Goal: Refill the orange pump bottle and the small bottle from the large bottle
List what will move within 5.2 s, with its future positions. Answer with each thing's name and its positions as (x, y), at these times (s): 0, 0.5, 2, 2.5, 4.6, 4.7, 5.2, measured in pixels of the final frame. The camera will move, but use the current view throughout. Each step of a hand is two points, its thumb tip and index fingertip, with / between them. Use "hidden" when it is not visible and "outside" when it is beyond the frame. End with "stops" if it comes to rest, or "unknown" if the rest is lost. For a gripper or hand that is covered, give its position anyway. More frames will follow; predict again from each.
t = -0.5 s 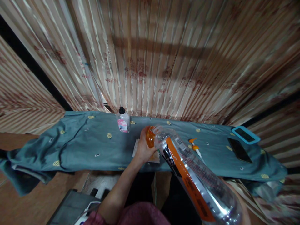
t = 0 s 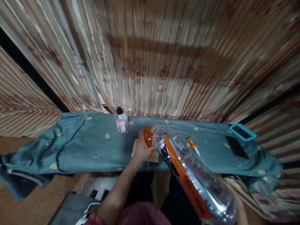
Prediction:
large clear bottle with orange label: hidden (189, 173) (189, 173) (190, 175) (187, 176) (186, 175) (182, 168)
left hand: (157, 141)/(148, 127) (157, 140)/(148, 127) (158, 142)/(149, 127) (158, 142)/(149, 127) (159, 144)/(149, 127) (158, 144)/(149, 127) (150, 139)/(147, 125)

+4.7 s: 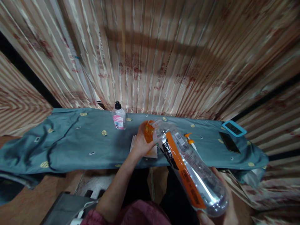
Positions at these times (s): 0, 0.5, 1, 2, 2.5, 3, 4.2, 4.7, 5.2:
large clear bottle with orange label: (187, 166) (182, 161) (178, 158) (121, 146) (111, 135) stops
orange pump head with tube: (191, 142) (191, 142) (191, 142) (191, 142) (191, 142) (191, 142) (194, 143) (248, 176) outside
left hand: (157, 139)/(148, 122) (150, 134)/(147, 120) (145, 137)/(135, 120) (131, 154)/(117, 146) (122, 140)/(108, 134) (122, 150)/(101, 138) (154, 142)/(145, 129) stops
right hand: (195, 203)/(214, 169) (198, 191)/(191, 175) (203, 187)/(192, 173) (146, 168)/(137, 163) (158, 176)/(150, 170) (163, 167)/(162, 161) (193, 146)/(196, 143) (244, 181)/(249, 185) (295, 209)/(297, 209)

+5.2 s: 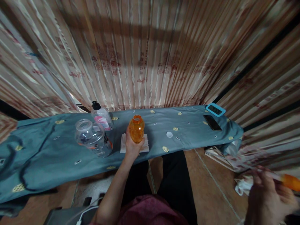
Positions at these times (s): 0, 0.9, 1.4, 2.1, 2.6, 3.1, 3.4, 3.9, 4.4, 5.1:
orange pump head with tube: (291, 182) (207, 106) (175, 88) (153, 95) (139, 115) (138, 115) stops
right hand: (262, 168)/(263, 167) (193, 106)/(192, 106) (157, 96)/(156, 97) (140, 104)/(140, 104) (136, 118)/(134, 113) (135, 119)/(132, 113) (134, 120)/(133, 115) (133, 122)/(132, 117) (133, 121)/(133, 116) (132, 123)/(131, 116)

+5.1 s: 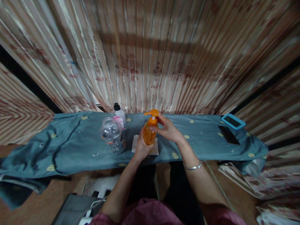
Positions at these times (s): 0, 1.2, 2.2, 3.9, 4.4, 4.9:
white paper tissue: (146, 147) (146, 147) (146, 147) hidden (156, 130) (156, 128)

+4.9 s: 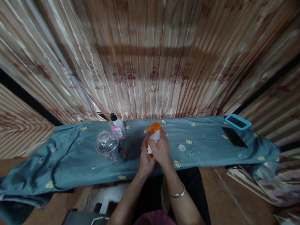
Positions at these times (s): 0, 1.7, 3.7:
orange pump head with tube: (155, 129) (151, 129) (147, 131)
white paper tissue: (154, 139) (162, 147) (156, 157)
left hand: (157, 150)/(148, 136) (151, 153)/(142, 140) (155, 154)/(142, 141)
right hand: (147, 133)/(150, 127) (154, 134)/(153, 132) (149, 143)/(149, 140)

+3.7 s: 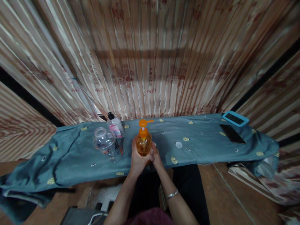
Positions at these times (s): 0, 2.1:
white paper tissue: (152, 153) (141, 139)
right hand: (146, 140)/(146, 138) (137, 135)/(141, 127)

